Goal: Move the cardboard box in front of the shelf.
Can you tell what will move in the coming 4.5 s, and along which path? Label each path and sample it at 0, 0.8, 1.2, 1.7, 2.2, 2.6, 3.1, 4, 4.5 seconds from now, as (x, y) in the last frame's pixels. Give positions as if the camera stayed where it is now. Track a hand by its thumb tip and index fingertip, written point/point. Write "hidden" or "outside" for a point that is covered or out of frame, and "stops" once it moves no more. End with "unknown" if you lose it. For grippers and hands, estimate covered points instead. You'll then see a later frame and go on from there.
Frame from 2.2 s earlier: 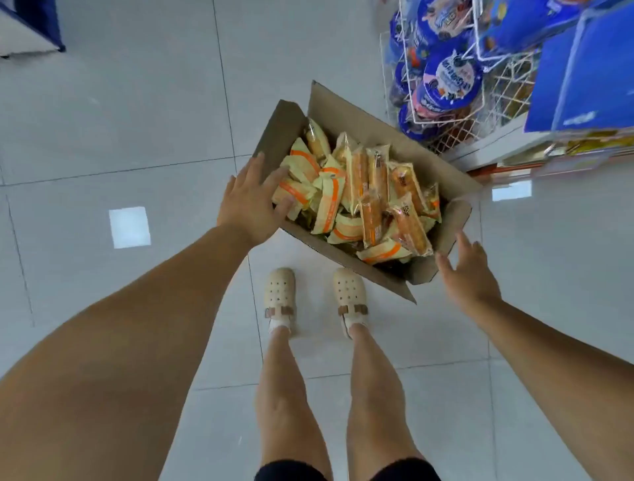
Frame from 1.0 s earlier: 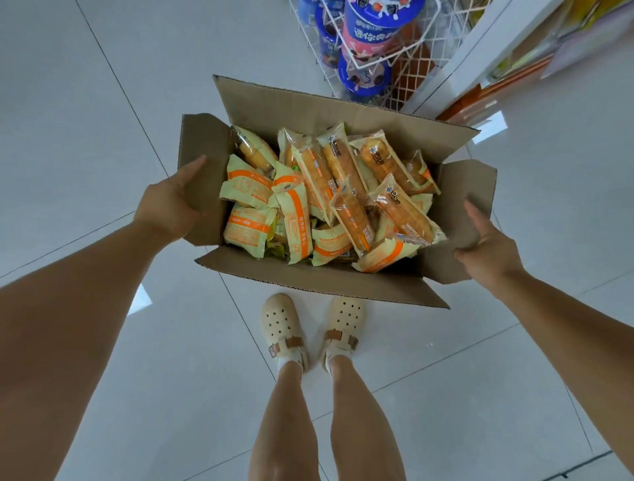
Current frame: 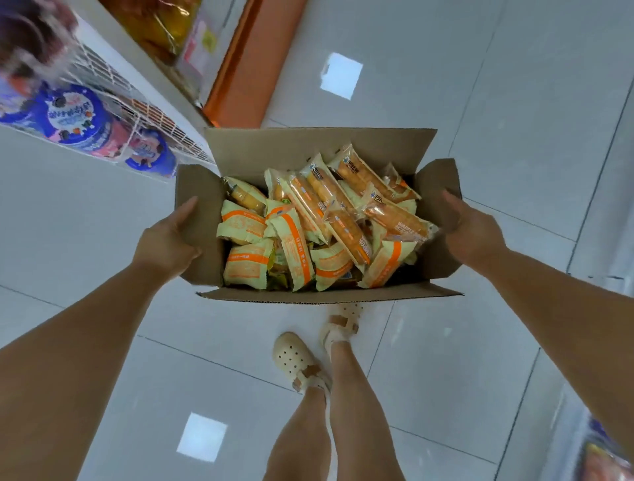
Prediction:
open cardboard box: (319, 220) (452, 124) (491, 44) outside outside outside outside outside outside
left hand: (194, 249)/(192, 195) (330, 94)/(340, 32) outside outside outside outside outside outside outside
right hand: (453, 229)/(448, 188) (606, 178)/(625, 126) outside outside outside outside outside outside outside

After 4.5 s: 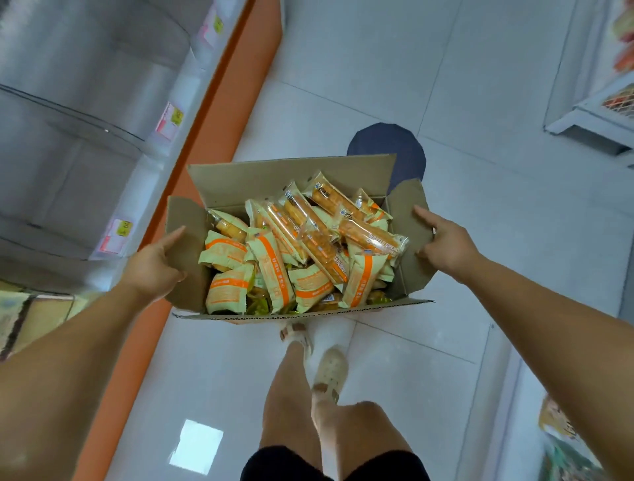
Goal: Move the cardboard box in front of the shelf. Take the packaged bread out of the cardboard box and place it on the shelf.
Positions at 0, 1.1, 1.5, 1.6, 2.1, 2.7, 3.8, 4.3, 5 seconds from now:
open cardboard box: (299, 243) (278, 69) (274, 63) (272, 61) (267, 78) (264, 93) (232, 78) stops
long packaged waffle bread: (369, 235) (369, 235) (369, 235) (369, 235) (369, 235) (369, 235) (280, 67) (285, 57) outside
long packaged waffle bread: (280, 230) (280, 230) (280, 230) (280, 230) (280, 230) (280, 230) (264, 157) (232, 133) (210, 74)
left hand: (181, 270)/(183, 223) (223, 164)/(195, 140) (237, 158)/(207, 140) (244, 156)/(213, 140) (246, 159)/(220, 146) (250, 176)/(223, 170) (253, 98)/(228, 96) (250, 90)/(207, 80) (240, 13)/(230, 21)
right hand: (425, 241)/(418, 199) (356, 9)/outside outside outside (304, 19)/(282, 11) (303, 37)/(278, 23) (267, 76)/(243, 57) (289, 76)/(269, 59) (256, 22)/(240, 4)

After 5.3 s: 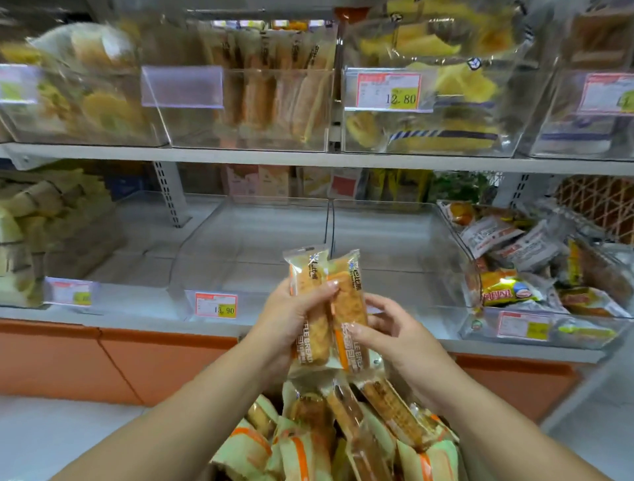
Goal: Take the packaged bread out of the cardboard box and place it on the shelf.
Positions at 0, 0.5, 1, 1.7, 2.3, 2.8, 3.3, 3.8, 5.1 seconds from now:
long packaged waffle bread: (348, 312) (371, 226) (346, 238) stops
long packaged waffle bread: (310, 309) (294, 260) (292, 256) (327, 262) (376, 236) (367, 238) stops
long packaged waffle bread: (357, 431) (357, 431) (357, 431) (357, 431) (357, 431) (357, 431) (357, 431) outside (402, 292)
long packaged waffle bread: (393, 409) (393, 409) (393, 409) (393, 409) (393, 409) (393, 409) (393, 409) (393, 409) (317, 280)
left hand: (340, 292)/(330, 285) (315, 242)/(303, 241) (313, 242)/(300, 232) (336, 237)/(336, 237) (340, 252)/(331, 223) (340, 253)/(334, 224) (355, 328)/(356, 297) outside/(361, 449) (351, 286)/(330, 261)
right hand: (343, 333)/(350, 297) (360, 230)/(372, 226) (339, 237)/(351, 232) (334, 276)/(338, 258) (370, 246)/(373, 244) (363, 244)/(377, 239) (387, 293)/(383, 277) outside/(365, 441) (391, 302)/(401, 275)

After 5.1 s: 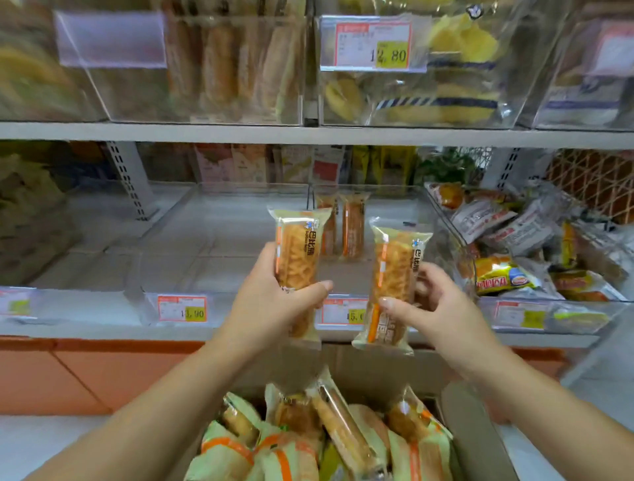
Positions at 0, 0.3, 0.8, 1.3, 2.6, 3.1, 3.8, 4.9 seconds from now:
long packaged waffle bread: (393, 286) (387, 213) (376, 227) stops
long packaged waffle bread: (298, 273) (286, 232) (292, 240) (292, 257) (405, 237) (406, 237) (403, 234) (402, 229)
left hand: (335, 281)/(309, 253) (315, 231)/(295, 212) (312, 235)/(297, 216) (316, 253)/(300, 233) (321, 257)/(317, 219) (322, 254)/(317, 217) (325, 255)/(315, 218) (340, 478)/(328, 420)
right hand: (381, 298)/(391, 266) (377, 229)/(394, 208) (370, 232)/(382, 222) (370, 230)/(383, 228) (400, 216)/(405, 199) (393, 233)/(408, 198) (390, 238)/(396, 203) (345, 437)/(349, 415)

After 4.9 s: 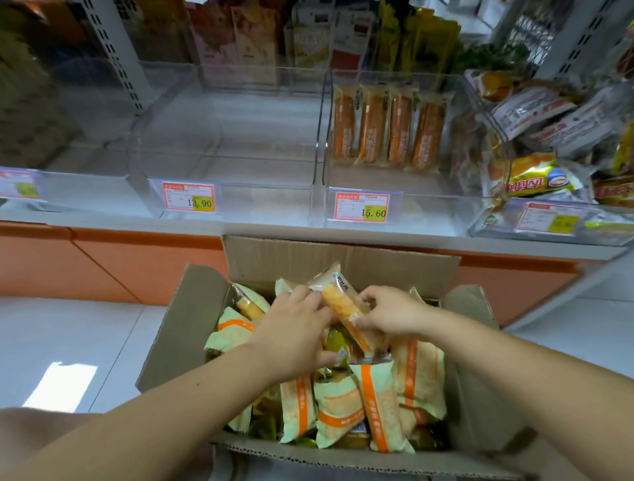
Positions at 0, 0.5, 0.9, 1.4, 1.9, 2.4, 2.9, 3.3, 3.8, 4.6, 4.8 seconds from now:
long packaged waffle bread: (348, 310) (393, 291) (395, 286) (387, 258) (416, 110) (345, 142) stops
long packaged waffle bread: (379, 407) (380, 373) (350, 281) (306, 247) (290, 157) (295, 156) (294, 155) (343, 108) (378, 142) (376, 147) (376, 147)
left hand: (343, 354)/(334, 310) (379, 359)/(380, 332) (338, 275)/(328, 236) (304, 237)/(318, 228) (292, 140)/(300, 133) (297, 145)/(305, 136) (296, 142)/(304, 131) (352, 96)/(349, 80) (334, 145)/(322, 99) (327, 146)/(312, 114) (323, 203)/(325, 177)
right hand: (349, 325)/(354, 308) (402, 312)/(396, 298) (384, 321)/(356, 297) (377, 287)/(363, 264) (389, 126)/(407, 104) (333, 145)/(351, 125) (342, 143)/(354, 134) (342, 139)/(343, 117) (366, 158)/(374, 151) (404, 128)/(409, 109) (396, 191)/(390, 175)

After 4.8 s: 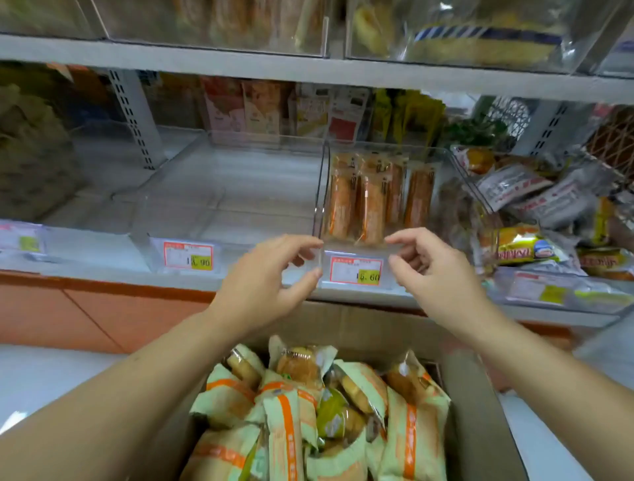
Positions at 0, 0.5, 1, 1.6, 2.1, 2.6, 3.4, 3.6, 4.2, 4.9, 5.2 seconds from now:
long packaged bread with orange stripe: (285, 436) (285, 470) (263, 411) (252, 401) (215, 409) (227, 413) (283, 460) (287, 466) (292, 474) stops
round packaged bun: (361, 389) (361, 389) (351, 384) (338, 389) (344, 390) (350, 391) (350, 391) (350, 391) (312, 362) (272, 359) (289, 357)
round packaged bun: (412, 380) (412, 380) (412, 380) (412, 380) (412, 380) (412, 380) (401, 384) (394, 383) (373, 380) (345, 376) (341, 358)
left hand: (320, 271)/(322, 244) (288, 450)/(301, 378) (258, 397)/(256, 350) (265, 348)/(282, 357) (240, 362)/(251, 374) (267, 369)/(264, 375) (325, 421)/(314, 403) (332, 414)/(321, 384) (318, 342)/(326, 350) (272, 337)/(263, 331) (278, 371)/(294, 352)
right hand: (390, 260)/(385, 245) (334, 458)/(321, 416) (348, 395)/(360, 349) (338, 409)/(332, 355) (309, 423)/(295, 409) outside/(299, 441) (402, 381)/(413, 351) (394, 390)/(396, 341) (332, 404)/(328, 369) (352, 380)/(343, 347) (352, 363)/(333, 334)

